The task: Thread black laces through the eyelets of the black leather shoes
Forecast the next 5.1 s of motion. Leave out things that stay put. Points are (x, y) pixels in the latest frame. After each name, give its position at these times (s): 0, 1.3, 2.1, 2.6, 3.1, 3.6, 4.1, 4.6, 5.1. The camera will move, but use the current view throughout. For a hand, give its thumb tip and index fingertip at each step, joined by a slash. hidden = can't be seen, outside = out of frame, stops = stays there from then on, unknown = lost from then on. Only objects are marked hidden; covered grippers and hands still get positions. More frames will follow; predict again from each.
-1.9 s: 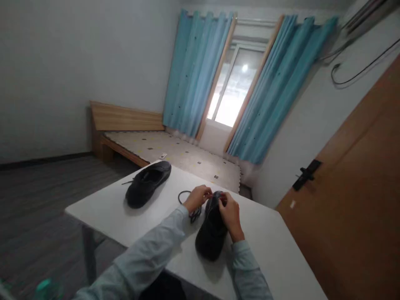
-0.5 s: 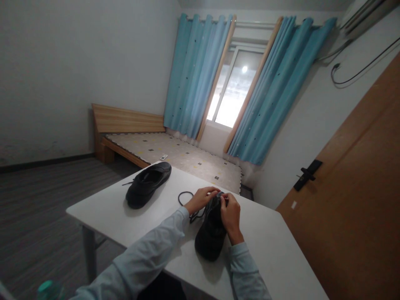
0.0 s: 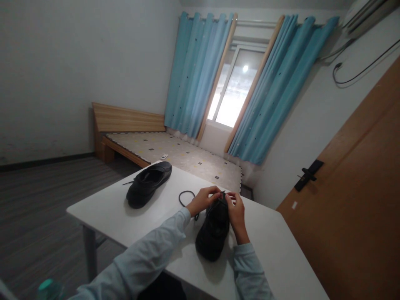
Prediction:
black shoelace: (191, 198) (188, 199) (189, 198) (189, 199) (189, 200) (189, 198) (201, 204) (202, 199) (230, 209)
left hand: (221, 194)/(222, 197) (225, 206)/(228, 206) (227, 205)/(227, 207) (227, 206)/(227, 209) (227, 207)/(227, 208) (227, 202)/(228, 201) (198, 196)/(198, 194) (185, 213)/(188, 207) (204, 186)/(206, 187)
right hand: (228, 196)/(226, 195) (234, 204)/(231, 206) (234, 204)/(233, 207) (234, 203)/(234, 208) (230, 204)/(233, 212) (236, 203)/(240, 209) (252, 196)/(253, 202) (262, 198)/(262, 202) (277, 204)/(278, 209)

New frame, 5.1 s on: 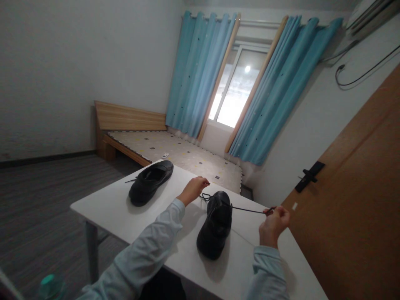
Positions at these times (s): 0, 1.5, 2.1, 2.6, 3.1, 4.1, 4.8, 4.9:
black shoelace: (233, 208) (226, 197) (220, 193) (213, 190) (218, 189) (212, 184) (197, 192) (198, 188)
left hand: (207, 185)/(209, 186) (229, 203)/(227, 202) (222, 188)/(223, 188) (215, 180)/(215, 182) (216, 180)/(215, 182) (203, 169)/(200, 169) (197, 159)/(195, 159) (202, 155)/(200, 155)
right hand: (279, 204)/(279, 208) (229, 198)/(228, 200) (222, 200)/(223, 200) (228, 200)/(226, 200) (242, 196)/(240, 199) (250, 196)/(251, 197) (223, 214)/(228, 196) (224, 213)/(228, 196)

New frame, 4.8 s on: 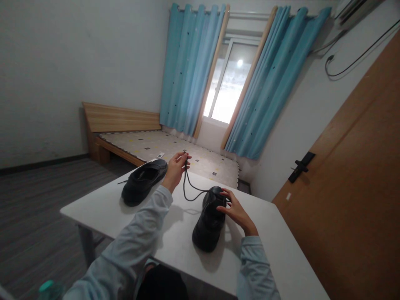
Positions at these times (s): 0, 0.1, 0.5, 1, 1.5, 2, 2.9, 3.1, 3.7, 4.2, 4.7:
black shoelace: (189, 187) (190, 184) (215, 159) (234, 157) (237, 158) (214, 167) (197, 190) (196, 189) (200, 196) stops
left hand: (188, 155)/(186, 155) (193, 150)/(191, 151) (219, 117)/(217, 118) (249, 110)/(248, 110) (259, 113)/(257, 114) (225, 130)/(224, 131) (206, 178)/(204, 177) (198, 170)/(198, 169) (206, 194)/(207, 194) (209, 194)/(209, 194) (208, 193)/(210, 191)
right hand: (217, 208)/(222, 190) (218, 207)/(222, 190) (218, 207)/(224, 191) (217, 206)/(225, 190) (217, 205)/(226, 190) (217, 203)/(227, 187) (218, 202)/(213, 195) (218, 203)/(213, 196) (217, 202)/(212, 195) stops

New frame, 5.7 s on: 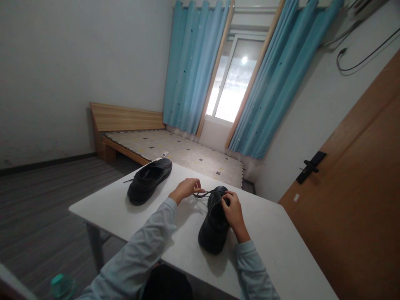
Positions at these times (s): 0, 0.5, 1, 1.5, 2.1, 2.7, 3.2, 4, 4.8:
black shoelace: (202, 195) (200, 195) (231, 192) (233, 192) (236, 196) (239, 199) (237, 202) (237, 209) (235, 211)
left hand: (204, 193)/(199, 190) (189, 180)/(191, 177) (219, 193)/(220, 183) (216, 189)/(217, 188) (220, 193)/(221, 188) (221, 204)/(227, 201) (222, 203)/(228, 201) stops
right hand: (223, 198)/(221, 200) (228, 195)/(226, 198) (241, 190)/(239, 191) (258, 190)/(259, 192) (272, 192)/(272, 194) (285, 195)/(287, 200) (243, 196)/(241, 196) (234, 200)/(234, 197) (229, 200)/(230, 197)

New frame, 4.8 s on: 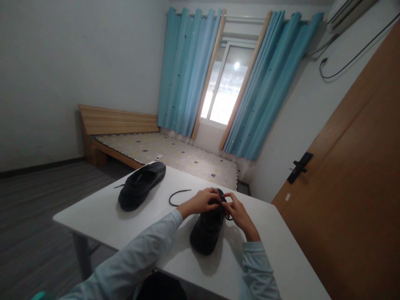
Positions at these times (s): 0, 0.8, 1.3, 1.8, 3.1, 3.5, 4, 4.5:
black shoelace: (227, 213) (216, 190) (208, 188) (203, 188) (201, 205) (202, 206) (206, 199) (221, 199)
left hand: (217, 207)/(222, 203) (213, 183)/(212, 185) (199, 170)/(197, 173) (192, 166)/(191, 169) (208, 201)/(209, 200) (213, 203)/(211, 199) (211, 211)/(214, 188) (211, 211)/(215, 194)
right hand: (222, 202)/(223, 199) (218, 209)/(220, 194) (217, 209)/(221, 194) (218, 209)/(221, 195) (213, 204)/(211, 203) (212, 204)/(210, 203) (214, 203)/(213, 206) (232, 193)/(232, 199)

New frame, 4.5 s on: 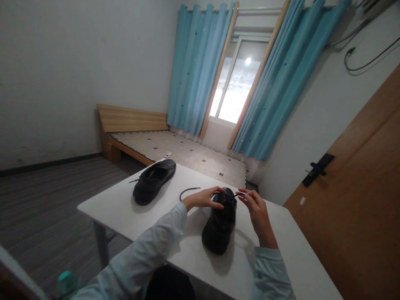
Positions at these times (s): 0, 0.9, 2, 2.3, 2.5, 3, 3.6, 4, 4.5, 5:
black shoelace: (234, 198) (237, 210) (207, 200) (208, 203) (209, 204) (230, 195) (241, 193) (251, 198) (253, 204) (243, 208)
left hand: (223, 210)/(226, 193) (222, 209)/(227, 194) (195, 184)/(195, 185) (212, 182)/(211, 183) (219, 186)/(218, 186) (228, 195)/(227, 194) (229, 197)/(231, 196) (230, 201)/(230, 200) stops
right hand: (245, 193)/(245, 199) (244, 199)/(244, 204) (246, 194)/(245, 199) (243, 194)/(241, 196) (240, 195)/(238, 192) (233, 198)/(231, 193) (257, 191)/(259, 191) (287, 197)/(290, 201) (302, 202)/(304, 203) (244, 203)/(242, 203)

